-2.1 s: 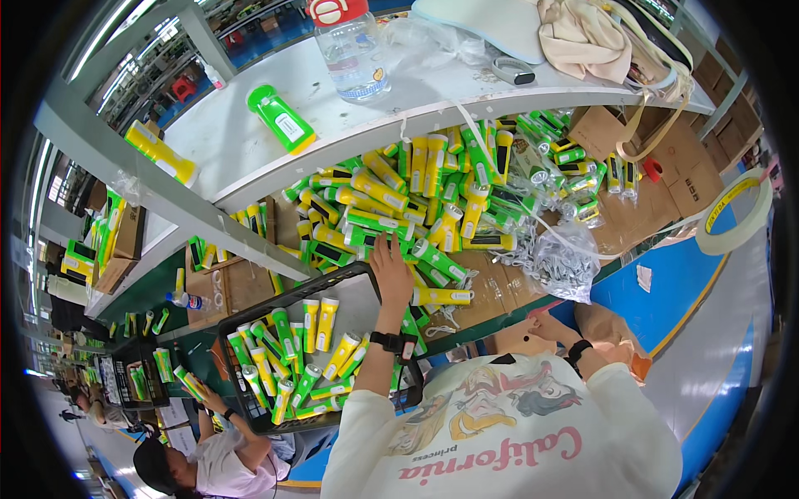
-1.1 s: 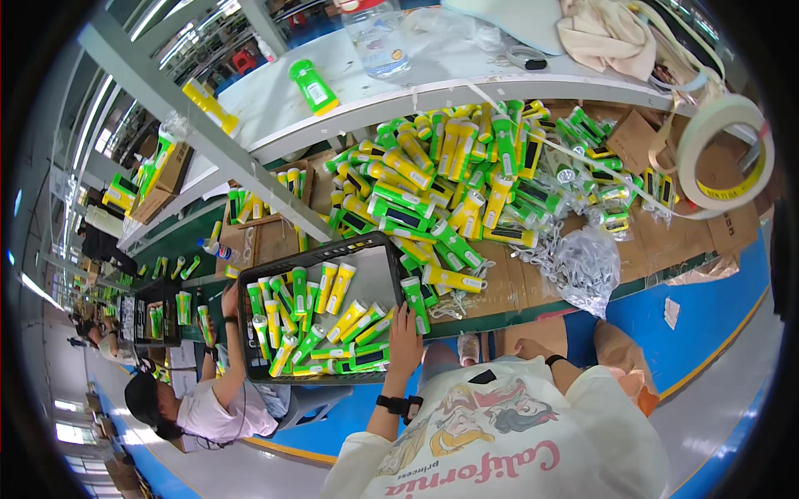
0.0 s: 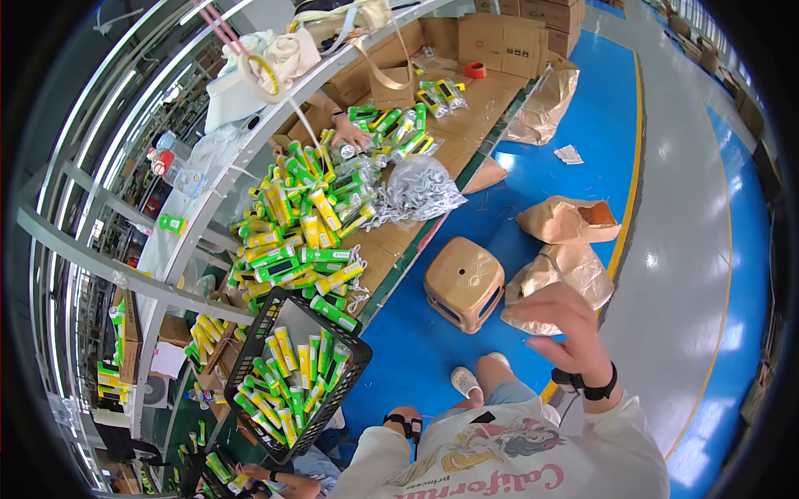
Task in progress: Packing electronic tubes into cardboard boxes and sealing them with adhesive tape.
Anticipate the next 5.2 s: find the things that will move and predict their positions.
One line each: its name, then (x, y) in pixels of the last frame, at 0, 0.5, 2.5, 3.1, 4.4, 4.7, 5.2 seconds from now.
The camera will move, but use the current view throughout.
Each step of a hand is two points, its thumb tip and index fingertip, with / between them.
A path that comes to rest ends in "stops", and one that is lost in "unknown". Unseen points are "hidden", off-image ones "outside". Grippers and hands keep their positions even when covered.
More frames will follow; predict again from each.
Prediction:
left hand: (421, 409)/(416, 406) (455, 386)/(453, 385) (603, 229)/(601, 231) (559, 171)/(554, 173) (497, 100)/(487, 104) (480, 98)/(468, 96) (458, 85)/(436, 83)

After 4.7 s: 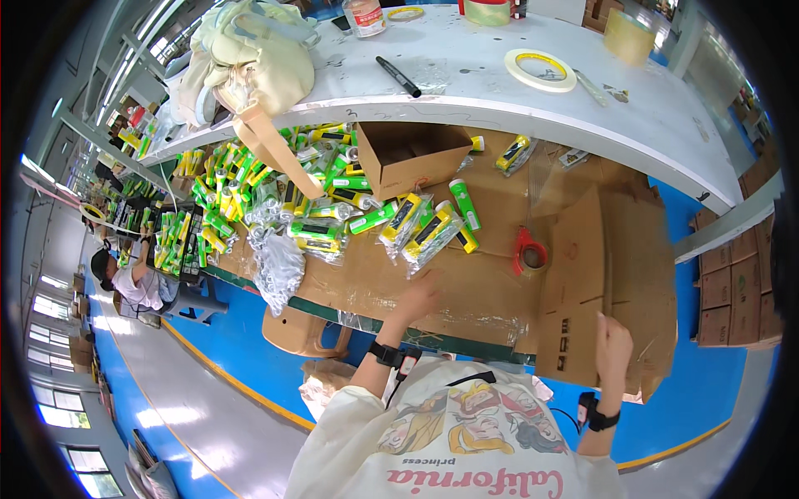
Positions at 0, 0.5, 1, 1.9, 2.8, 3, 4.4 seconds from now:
brown cardboard box: (574, 289) (545, 344) (548, 329) (554, 328) (561, 322) (557, 317) (515, 295)
bunch of plastic-wrapped yellow and green flashlights: (419, 230) (409, 226) (422, 229) (346, 193) (369, 197) (336, 196) (336, 196)
left hand: (441, 293)/(441, 272) (455, 249)/(436, 215) (433, 260)/(407, 219) (327, 194)/(322, 194) (330, 227)/(326, 222) (325, 208)/(334, 202) (394, 220)/(385, 209)
right hand: (598, 323)/(599, 331) (569, 415)/(574, 400) (567, 394)/(569, 394) (579, 382)/(577, 390) (597, 365)/(592, 378) (592, 363)/(589, 380) (548, 356)/(554, 346)

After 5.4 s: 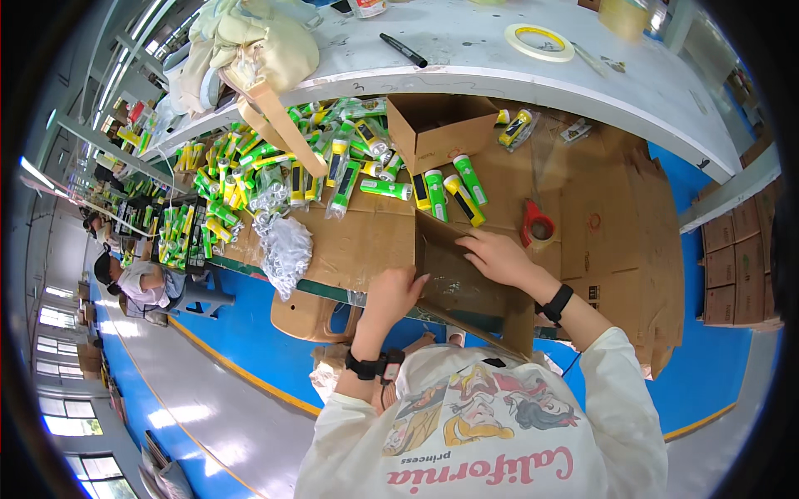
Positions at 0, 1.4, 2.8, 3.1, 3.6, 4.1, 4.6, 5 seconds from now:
brown cardboard box: (474, 284) (489, 272) (487, 284) (483, 280) (485, 277) (488, 277) (490, 281) (485, 275)
red tape dispenser: (537, 226) (537, 226) (537, 226) (532, 228) (562, 252) (536, 232) (479, 264) (494, 277)
left hand: (426, 277)/(409, 280) (442, 267)/(430, 220) (447, 265)/(431, 236) (443, 265)/(426, 237) (446, 264)/(429, 238) (448, 263)/(432, 234) (438, 254)/(436, 234) (434, 246)/(447, 248)
right hand: (473, 257)/(464, 241) (532, 306)/(566, 280) (554, 246)/(554, 244) (532, 239)/(537, 231) (564, 232)/(557, 237) (566, 226)/(544, 228) (488, 273)/(485, 268) (510, 286)/(502, 279)

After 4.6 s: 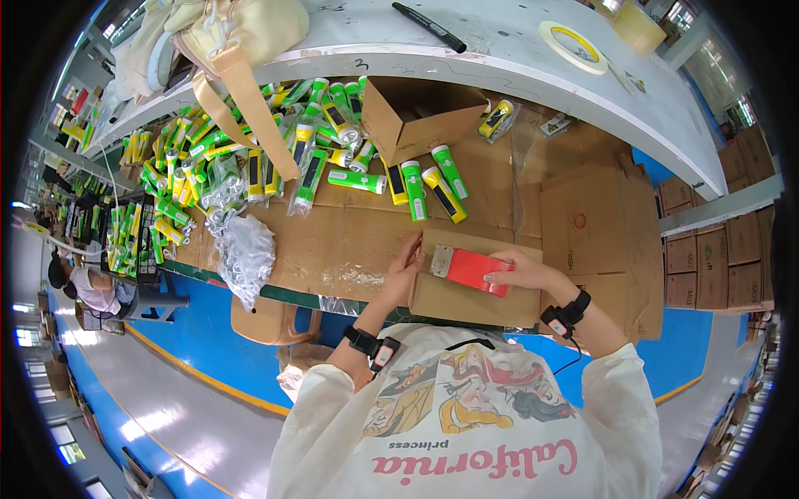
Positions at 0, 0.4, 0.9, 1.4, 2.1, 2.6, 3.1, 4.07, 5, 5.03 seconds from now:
red tape dispenser: (472, 269) (484, 282) (493, 288) (491, 284) (489, 284) (483, 273) (477, 274) (474, 275) (605, 295) (603, 295)
left hand: (423, 257)/(418, 233) (424, 251)/(435, 251) (456, 269)/(462, 272) (442, 265)/(456, 272) (450, 264)/(453, 272) (397, 255)/(397, 261) (394, 259)/(391, 268) (456, 231)/(460, 229) (445, 257)/(450, 253) (444, 258)/(448, 253)
right hand: (486, 281)/(479, 274) (509, 295)/(496, 286) (518, 305)/(503, 294) (517, 300)/(502, 292) (512, 300)/(500, 290) (496, 284)/(495, 282) (492, 284)/(494, 285) (479, 283)/(485, 281) (604, 312)/(606, 311) (606, 310)/(608, 310)

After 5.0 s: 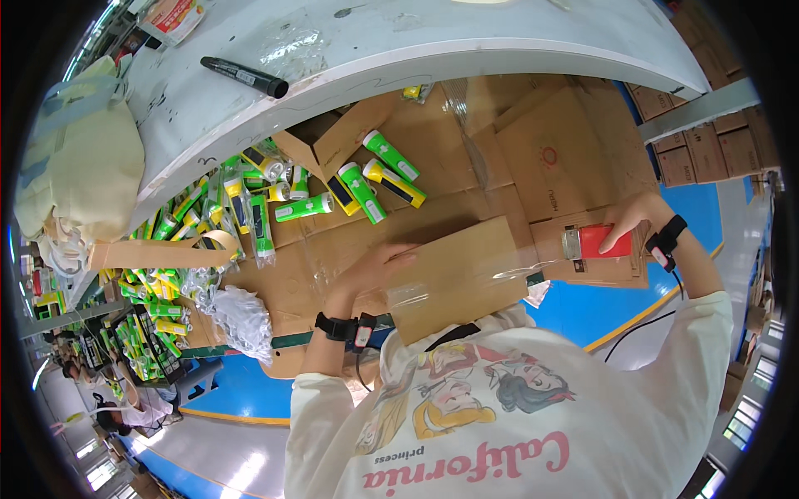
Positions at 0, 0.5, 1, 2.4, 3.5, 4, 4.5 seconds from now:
brown cardboard box: (454, 277) (453, 280) (452, 278) (453, 157) (469, 137) stops
brown cardboard box: (573, 183) (573, 183) (573, 183) (573, 183) (599, 205) (514, 294) (442, 316)
red tape dispenser: (597, 242) (538, 247) (521, 227) (525, 250) stops
left hand: (415, 259)/(419, 248) (411, 263)/(415, 250) (407, 265)/(391, 232) (420, 261)/(375, 223) (440, 274)/(442, 254) (390, 246)/(402, 201) (378, 351)/(379, 351)
right hand: (604, 255)/(608, 245) (542, 264)/(556, 255) (511, 245)/(519, 236) (533, 185)/(548, 159) (621, 254)/(630, 249) (584, 378)/(596, 341) (457, 271)/(454, 263)

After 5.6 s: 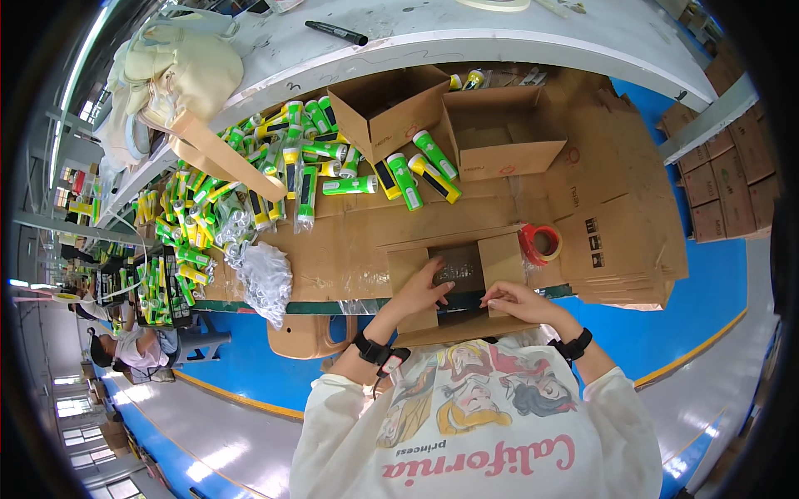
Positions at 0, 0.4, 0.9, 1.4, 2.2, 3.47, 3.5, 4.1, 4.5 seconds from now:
brown cardboard box: (459, 284) (469, 283) (470, 261) stops
red tape dispenser: (539, 243) (539, 243) (539, 243) (539, 243) (546, 239) (480, 262) (480, 262) (478, 270) (474, 271)
left hand: (450, 285)/(445, 260) (412, 338)/(423, 293) (408, 243)/(388, 217) (417, 265)/(400, 235) (426, 260)/(400, 231) (444, 259)/(444, 259) (444, 259)/(445, 258) (442, 264)/(456, 264) (446, 254)/(458, 264)
right hand: (491, 303)/(487, 302) (522, 337)/(512, 318) (521, 266)/(542, 240) (510, 280)/(522, 242) (531, 251)/(540, 242) (489, 268)/(491, 264) stops

